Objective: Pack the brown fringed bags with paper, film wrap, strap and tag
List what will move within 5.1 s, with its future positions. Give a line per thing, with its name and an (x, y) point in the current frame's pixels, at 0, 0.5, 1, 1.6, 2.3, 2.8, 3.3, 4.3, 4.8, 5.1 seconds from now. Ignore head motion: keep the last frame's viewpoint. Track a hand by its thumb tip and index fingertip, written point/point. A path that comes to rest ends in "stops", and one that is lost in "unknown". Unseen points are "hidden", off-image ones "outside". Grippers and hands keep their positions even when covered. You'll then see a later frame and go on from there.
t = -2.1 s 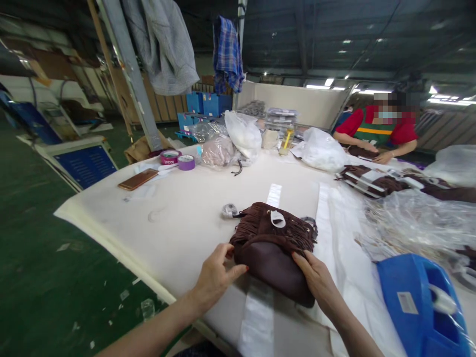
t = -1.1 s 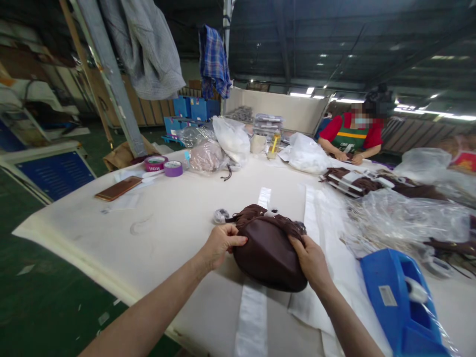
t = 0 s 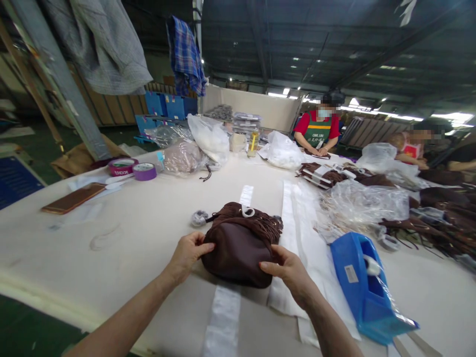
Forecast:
brown fringed bag: (241, 244) (239, 243) (239, 242) (245, 246) (239, 242) (244, 233) (240, 242) (241, 246) stops
left hand: (214, 245)/(203, 247) (210, 245)/(201, 249) (211, 245)/(202, 250) (215, 263)/(213, 247) (229, 265)/(220, 246) (220, 231)/(211, 224) (217, 238)/(204, 234) (210, 248)/(206, 244) (213, 251)/(211, 245) (215, 249)/(211, 248)
right hand: (262, 263)/(261, 251) (263, 256)/(274, 256) (257, 276)/(269, 251) (266, 253)/(268, 252) unknown

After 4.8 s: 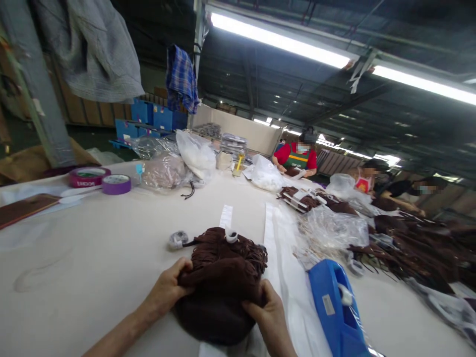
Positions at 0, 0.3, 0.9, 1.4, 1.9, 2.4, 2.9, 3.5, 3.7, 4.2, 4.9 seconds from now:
left hand: (190, 286)/(188, 279) (193, 283)/(188, 282) (191, 285)/(184, 282) (185, 292)/(174, 287) (181, 290)/(183, 287) (185, 287)/(177, 288) (213, 301)/(232, 288) (215, 302)/(233, 298) (219, 306)/(233, 299) (209, 309)/(221, 299) (197, 304)/(219, 296)
right hand: (247, 302)/(252, 297) (245, 301)/(250, 297) (251, 305)/(258, 298) (250, 307)/(266, 310) (254, 305)/(250, 309) (253, 315)/(242, 304) (252, 312)/(238, 297) (256, 313)/(251, 304) (246, 321)/(240, 309) (243, 321)/(233, 314) (228, 355)/(217, 336)

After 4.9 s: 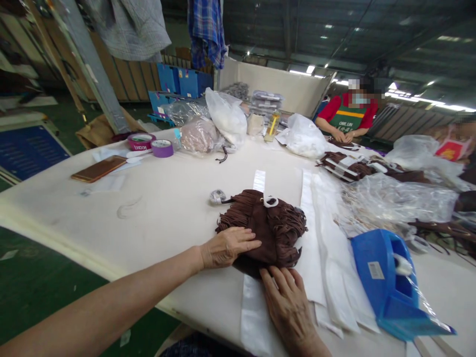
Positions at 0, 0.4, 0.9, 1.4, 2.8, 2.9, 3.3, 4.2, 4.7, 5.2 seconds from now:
left hand: (241, 246)/(259, 244) (245, 245)/(259, 243) (247, 260)/(260, 249) (252, 256)/(259, 249) (263, 263)/(271, 254) (263, 263)/(272, 255) (262, 262)/(271, 253) (263, 262)/(271, 252) (264, 263)/(272, 253) (247, 260)/(240, 228)
right hand: (271, 286)/(260, 272) (268, 282)/(255, 268) (283, 268)/(266, 260) (279, 278)/(275, 263) (317, 236)/(316, 226) (292, 236)/(286, 228) (299, 217)/(300, 211) (293, 207)/(290, 202) (317, 208)/(320, 207) (267, 244)/(267, 230)

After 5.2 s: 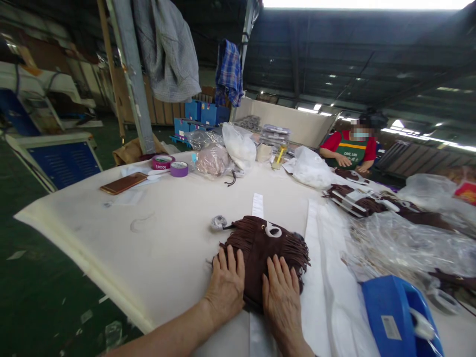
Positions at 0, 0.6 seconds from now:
left hand: (245, 292)/(242, 255) (253, 289)/(271, 274)
right hand: (267, 277)/(269, 260) (287, 321)/(277, 297)

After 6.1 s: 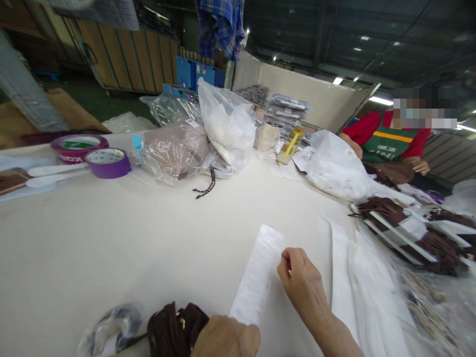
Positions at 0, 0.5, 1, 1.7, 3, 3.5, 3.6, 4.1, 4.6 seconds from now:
brown fringed bag: (186, 335) hidden hidden outside outside hidden hidden hidden hidden
translucent film strip: (257, 276) (256, 274) (266, 266) hidden hidden outside outside hidden hidden
right hand: (285, 260)/(281, 262) (276, 253)/(274, 257) (284, 255)/(283, 258) (308, 298)/(313, 281) unknown

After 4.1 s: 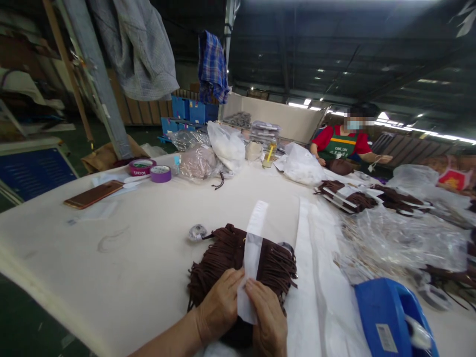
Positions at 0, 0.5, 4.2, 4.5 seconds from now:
white paper strip: (258, 218) (258, 218) hidden (237, 345)
left hand: (244, 294)/(253, 287) (230, 282)/(239, 272) (217, 298)/(243, 311) (217, 293)/(244, 306)
right hand: (260, 305)/(250, 287) (254, 318)/(236, 300) unknown

